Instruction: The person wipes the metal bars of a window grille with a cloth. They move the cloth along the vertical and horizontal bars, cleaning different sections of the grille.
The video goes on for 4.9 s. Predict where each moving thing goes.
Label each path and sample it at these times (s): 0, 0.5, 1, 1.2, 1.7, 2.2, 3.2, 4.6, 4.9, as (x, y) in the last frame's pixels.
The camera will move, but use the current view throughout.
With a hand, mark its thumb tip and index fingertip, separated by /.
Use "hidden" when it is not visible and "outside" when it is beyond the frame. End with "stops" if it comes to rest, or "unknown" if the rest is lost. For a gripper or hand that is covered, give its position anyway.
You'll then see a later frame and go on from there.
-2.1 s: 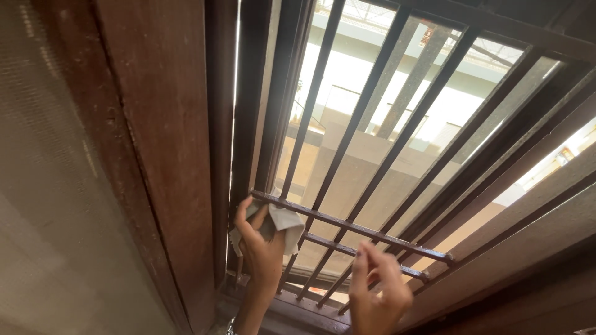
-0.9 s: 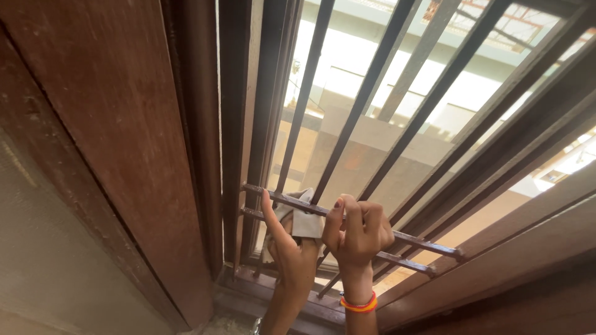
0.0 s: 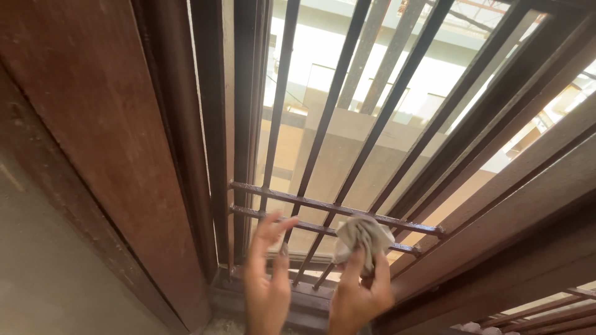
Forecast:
light grey cleaning cloth: (363, 239) (336, 222) (371, 231) (366, 232) (403, 236) (394, 248) (397, 258) (421, 281) (326, 244)
left hand: (286, 252)/(281, 209) (318, 161)/(309, 146) (309, 166)/(304, 147) (307, 166)/(308, 151) (303, 185)/(305, 165) (301, 190)/(302, 170) (299, 189)/(302, 170) (299, 193)/(301, 178) (297, 192)/(298, 177)
right hand: (355, 245)/(364, 239) (324, 211)/(328, 215) (352, 226)/(360, 236) (359, 220)/(359, 232) (390, 230)/(387, 240) (374, 254)/(386, 247) (384, 271)/(393, 254) (378, 274)/(389, 265) (311, 267)/(335, 235)

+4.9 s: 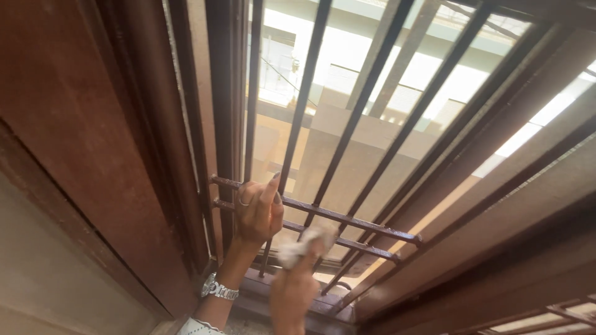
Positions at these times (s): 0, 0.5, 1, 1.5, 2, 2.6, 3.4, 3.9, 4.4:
light grey cleaning cloth: (305, 246) (303, 263) (250, 259) (227, 211) (278, 245) (228, 202) (295, 221) (387, 251) (388, 254)
left hand: (276, 192)/(277, 177) (291, 262)/(284, 217) (240, 256)/(246, 241) (223, 224)/(224, 209) (275, 253)/(281, 233) (223, 228)/(212, 201) (266, 221)/(240, 193) (280, 231)/(247, 195) (266, 231)/(247, 194)
right hand: (289, 267)/(315, 238) (299, 292)/(291, 267) (258, 282)/(273, 236) (301, 255)/(312, 233) (270, 261)/(276, 230) (228, 217)/(231, 205) (275, 240)/(284, 228) (368, 253)/(395, 247) (379, 245)/(387, 244)

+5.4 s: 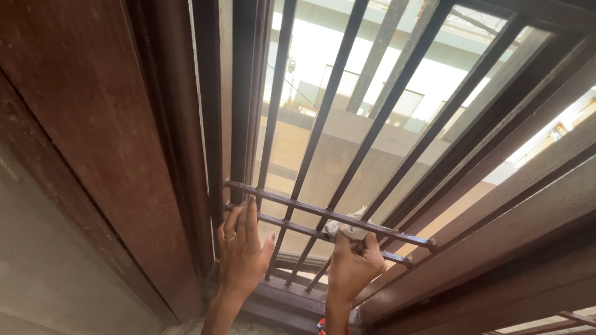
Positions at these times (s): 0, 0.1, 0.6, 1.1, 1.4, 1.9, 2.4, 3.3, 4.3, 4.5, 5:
light grey cleaning cloth: (348, 228) (348, 230) (317, 217) (317, 230) (294, 222) (288, 217) (291, 227) (265, 213) (393, 256) (364, 248) (257, 217)
left hand: (273, 235)/(251, 200) (273, 236)/(252, 200) (268, 236)/(252, 201) (268, 237)/(247, 201) (265, 234)/(248, 200) (269, 236)/(253, 202) (273, 243)/(250, 202) (231, 255)/(234, 234) (262, 219)/(254, 194) (256, 214)/(258, 196) (238, 218)/(250, 198)
right hand: (344, 225)/(347, 224) (346, 224)/(349, 222) (323, 220)/(313, 222) (312, 229)/(318, 220) (280, 224)/(285, 215) (280, 224)/(285, 227) (283, 237)/(288, 234) (249, 219)/(261, 227) (378, 248)/(393, 242) (344, 246)/(356, 238) (233, 232)/(248, 209)

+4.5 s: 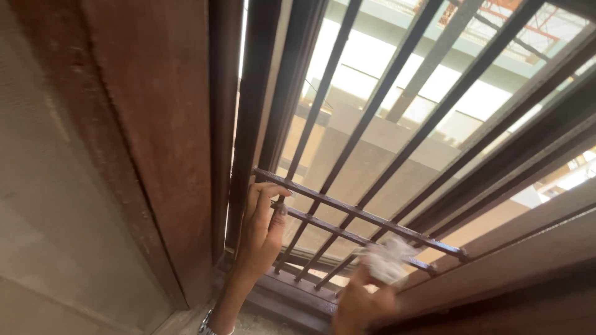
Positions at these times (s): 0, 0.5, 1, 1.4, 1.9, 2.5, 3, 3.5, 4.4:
light grey cleaning cloth: (389, 259) (280, 213) (281, 219) (404, 221) (261, 165) (305, 199) (375, 222) (415, 235) (426, 269)
left hand: (281, 210)/(287, 191) (266, 213)/(282, 193) (267, 192)/(284, 167) (291, 214)/(273, 193) (299, 218)/(281, 189) (290, 210)/(278, 200) (288, 213)/(279, 197) (289, 217)/(280, 195) (293, 215)/(282, 188)
right hand: (368, 254)/(381, 247) (254, 226)/(271, 204) (296, 246)/(289, 207) (390, 235)/(404, 224) (267, 185)/(275, 159) (297, 217)/(312, 189) (356, 236)/(374, 212) (405, 251)/(425, 230) (417, 278)/(436, 264)

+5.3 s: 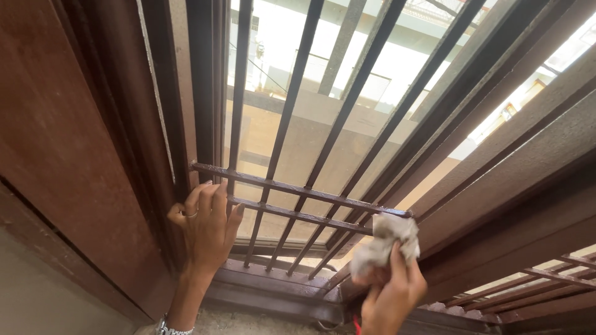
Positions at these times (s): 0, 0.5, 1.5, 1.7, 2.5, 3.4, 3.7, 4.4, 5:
light grey cleaning cloth: (387, 242) (375, 232) (383, 235) (333, 241) (300, 264) (292, 227) (309, 222) (230, 211) (198, 208)
left hand: (242, 208)/(227, 185) (243, 209)/(225, 185) (240, 209)/(224, 185) (240, 209)/(223, 184) (289, 270)/(291, 254) (285, 238)/(295, 222) (300, 235)/(308, 216) (227, 219)/(235, 204) (190, 223)/(193, 204)
right hand: (397, 249)/(387, 239) (373, 247)/(386, 233) (372, 241)/(383, 228) (337, 257)/(335, 242) (312, 272)/(316, 246) (354, 207)/(351, 194) stops

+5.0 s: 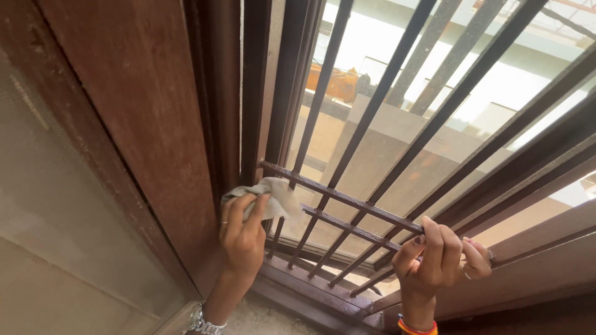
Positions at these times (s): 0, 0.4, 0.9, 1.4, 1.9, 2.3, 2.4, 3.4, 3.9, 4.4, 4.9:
light grey cleaning cloth: (266, 200) (308, 208) (308, 221) (287, 226) (257, 145) (359, 195) (380, 222) (312, 113) (377, 88) (396, 129) (389, 180)
left hand: (256, 212)/(263, 195) (297, 226)/(314, 206) (285, 225)/(297, 212) (286, 259)/(276, 234) (271, 219)/(255, 202) (291, 167)/(289, 139) (335, 177)/(324, 131) (329, 191)/(305, 158) (331, 205)/(311, 154) (329, 202)/(315, 170) (329, 206)/(315, 174)
right hand: (426, 237)/(423, 221) (425, 238)/(423, 222) (425, 238)/(431, 221) (286, 236)/(291, 224) (255, 164)/(255, 142) (349, 212)/(349, 198) (384, 235)/(388, 227) (329, 113)/(297, 90) (397, 110)/(374, 79) (399, 157)/(382, 127) (394, 201)/(376, 183)

